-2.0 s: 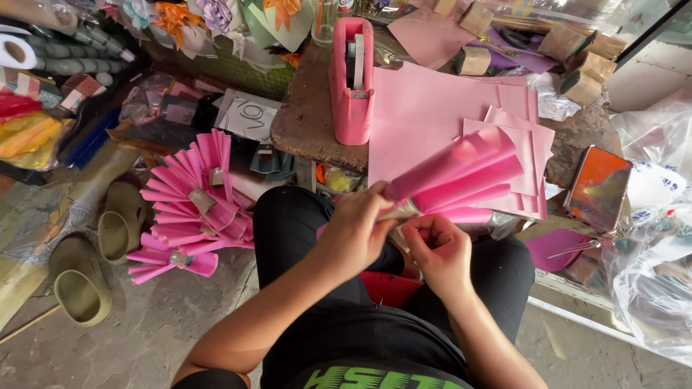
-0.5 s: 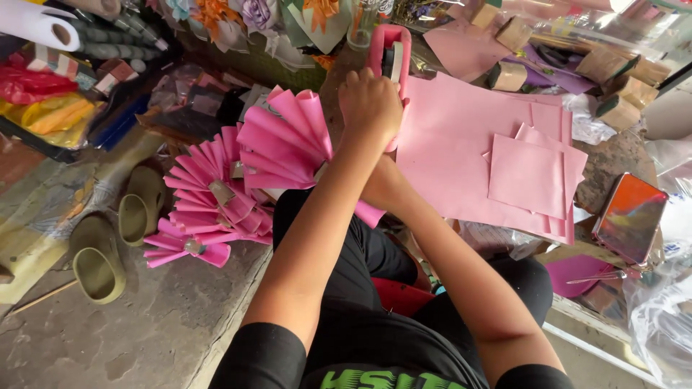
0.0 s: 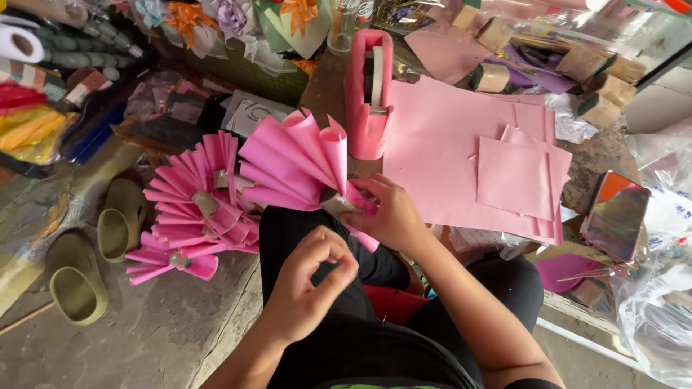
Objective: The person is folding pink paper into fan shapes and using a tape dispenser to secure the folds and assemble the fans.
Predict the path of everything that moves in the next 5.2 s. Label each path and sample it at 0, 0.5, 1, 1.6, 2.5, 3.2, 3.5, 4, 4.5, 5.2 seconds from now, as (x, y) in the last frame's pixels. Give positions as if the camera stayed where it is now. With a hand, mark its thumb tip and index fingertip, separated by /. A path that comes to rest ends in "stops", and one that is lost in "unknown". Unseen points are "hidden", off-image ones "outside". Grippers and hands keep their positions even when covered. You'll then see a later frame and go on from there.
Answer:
pink paper fan with foam core: (308, 173) (305, 187) (312, 188) (314, 191) (328, 171) (454, 139) (451, 143) (426, 145) (420, 145) (367, 214)
strip of clear tape: hidden (339, 196) (348, 192) (349, 194) (365, 204) hidden hidden hidden hidden hidden
strip of clear tape: hidden hidden hidden hidden hidden hidden (384, 192) (406, 203) hidden hidden
left hand: (353, 260)/(348, 274) (319, 256)/(312, 265) (315, 228)/(312, 225) (319, 234)/(316, 224) (370, 179)/(367, 174) (367, 162)/(362, 169) (367, 202)/(363, 201) (387, 209)/(387, 206) (422, 238)/(392, 192) (390, 239)/(375, 210)
right hand: (346, 220)/(349, 185) (336, 227)/(342, 200) (337, 229)/(345, 202) (338, 233)/(343, 211) (369, 223)/(367, 204) (467, 203)/(445, 186) (450, 201)/(438, 187) (406, 213)/(424, 191) (413, 200)/(444, 183) (403, 284)/(417, 245)

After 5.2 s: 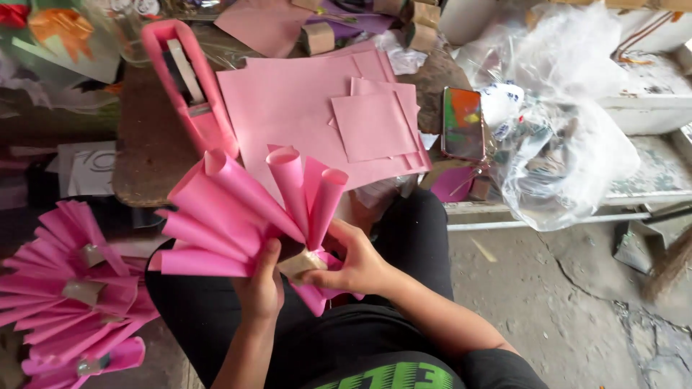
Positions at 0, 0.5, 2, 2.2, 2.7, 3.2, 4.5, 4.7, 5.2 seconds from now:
pink paper fan with foam core: (265, 221) (320, 174) (32, 309) stops
stack of large pink paper sheets: (308, 121) (308, 121) (308, 121) (308, 121) (307, 116) (325, 94) (280, 110) (326, 117) (329, 130)
two-tone pink paper sheet: hidden hidden hidden hidden hidden hidden (281, 112) (323, 121) (327, 138)
left hand: (279, 244)/(251, 222) (314, 269)/(288, 224) (144, 281)/(143, 273) (141, 271)/(129, 265) (287, 201)/(278, 186) (212, 138)/(156, 100) (228, 176)/(195, 142) (265, 148)/(234, 116) (276, 167)/(246, 150)
right hand: (301, 285)/(301, 240) (311, 247)/(311, 226) (321, 195)/(323, 187) (347, 171)/(348, 158) (346, 202)/(336, 152) (362, 150)/(362, 152) (404, 178)/(394, 151) (421, 168)/(409, 149) (406, 160)/(409, 146)

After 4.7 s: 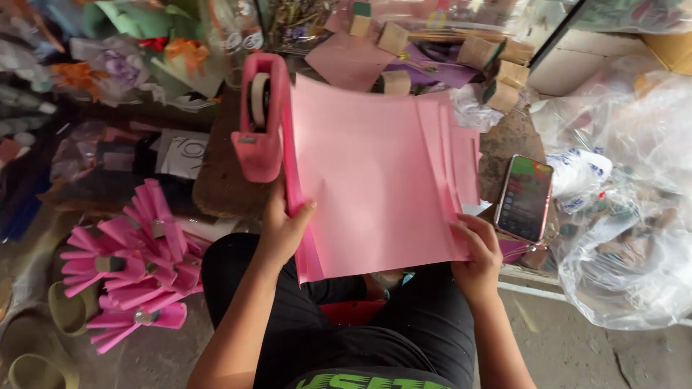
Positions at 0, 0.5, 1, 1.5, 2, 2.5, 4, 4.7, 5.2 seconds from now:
two-tone pink paper sheet: (373, 182) (376, 191) (372, 185) (377, 178) (384, 183) (416, 148) (383, 167) (382, 173) (391, 164)
left hand: (316, 198)/(297, 164) (324, 207)/(302, 187) (329, 192)/(301, 165) (404, 284)/(417, 277) (341, 205)/(311, 173) (324, 176)/(323, 170) (353, 219)/(349, 189) (353, 244)/(361, 227) (322, 182)/(318, 147)
right hand: (460, 243)/(451, 224) (447, 231)/(454, 217) (444, 216)/(451, 201) (455, 207)/(459, 184) (456, 207)/(468, 185) (478, 198)/(496, 192) (436, 199)/(449, 190) stops

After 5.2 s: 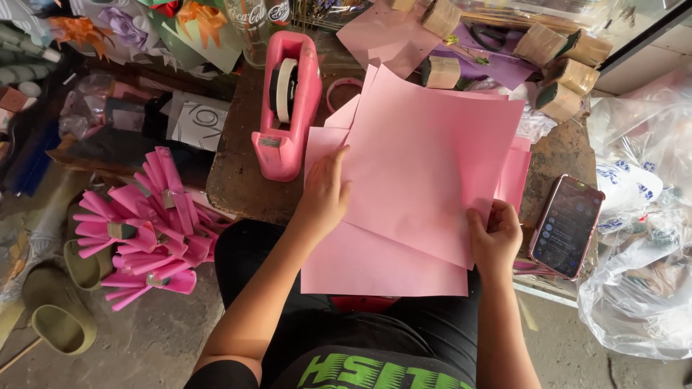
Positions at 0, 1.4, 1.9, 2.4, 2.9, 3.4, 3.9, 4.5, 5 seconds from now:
two-tone pink paper sheet: (427, 173) (412, 182) (411, 195) (402, 200) stops
left hand: (348, 186)/(349, 149) (355, 190)/(339, 135) (352, 179)/(352, 161) (384, 218)/(386, 198) (385, 215)/(387, 188) (387, 212)/(385, 193) (394, 213)/(393, 164) stops
right hand: (473, 214)/(487, 207) (469, 215)/(483, 203) (459, 234)/(481, 208) (418, 224)/(422, 195) (408, 218)/(406, 183) (404, 216)/(405, 179) stops

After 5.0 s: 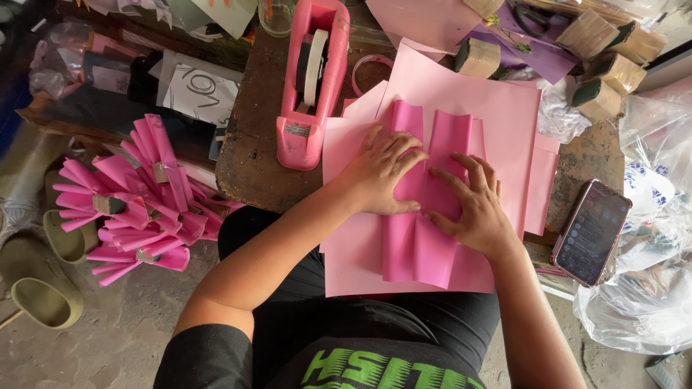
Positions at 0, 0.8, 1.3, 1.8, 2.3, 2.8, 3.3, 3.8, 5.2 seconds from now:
left hand: (416, 211)/(423, 159) (340, 161)/(347, 118) (415, 187)/(415, 141) (365, 162)/(383, 146) (418, 220)/(425, 161) (419, 214)/(425, 155) (419, 216)/(424, 151) (421, 216)/(428, 146) (420, 216)/(428, 145)
right hand: (430, 220)/(432, 171) (335, 139)/(337, 125) (292, 145)/(315, 139) (315, 159)/(321, 157) (432, 176)/(446, 135) (435, 165)/(434, 149) (424, 167)/(438, 157) (430, 163)/(442, 159) (554, 90)/(563, 87)

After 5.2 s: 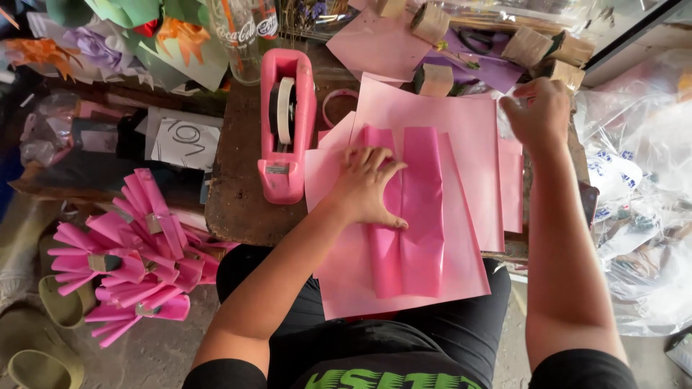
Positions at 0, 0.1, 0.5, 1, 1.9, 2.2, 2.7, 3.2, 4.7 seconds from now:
two-tone pink paper sheet: (404, 212) (405, 212) (404, 213) (405, 212) (405, 215) (405, 213) (412, 212) (412, 241) (399, 225)
tape-wrapped foam block: (527, 46) (527, 46) (527, 46) (527, 46) (525, 49) (457, 213) (431, 240) (425, 264) (411, 273)
tape-wrapped foam block: (430, 22) (430, 22) (430, 22) (437, 11) (450, 29) stops
left hand: (405, 229)/(403, 163) (405, 229)/(403, 163) (407, 228)/(402, 166) (405, 228)/(402, 166) (411, 224)/(403, 169) (384, 156)/(375, 142) (397, 221)/(375, 183) (406, 262)/(390, 218) (409, 290)/(402, 238)
right hand: (507, 99)/(515, 95) (507, 87)/(516, 81) (423, 43)/(434, 22) (430, 32)/outside (532, 73)/(553, 40) (480, 214)/(474, 186) (440, 259)/(448, 220) (446, 272)/(439, 240) (423, 297)/(437, 255)

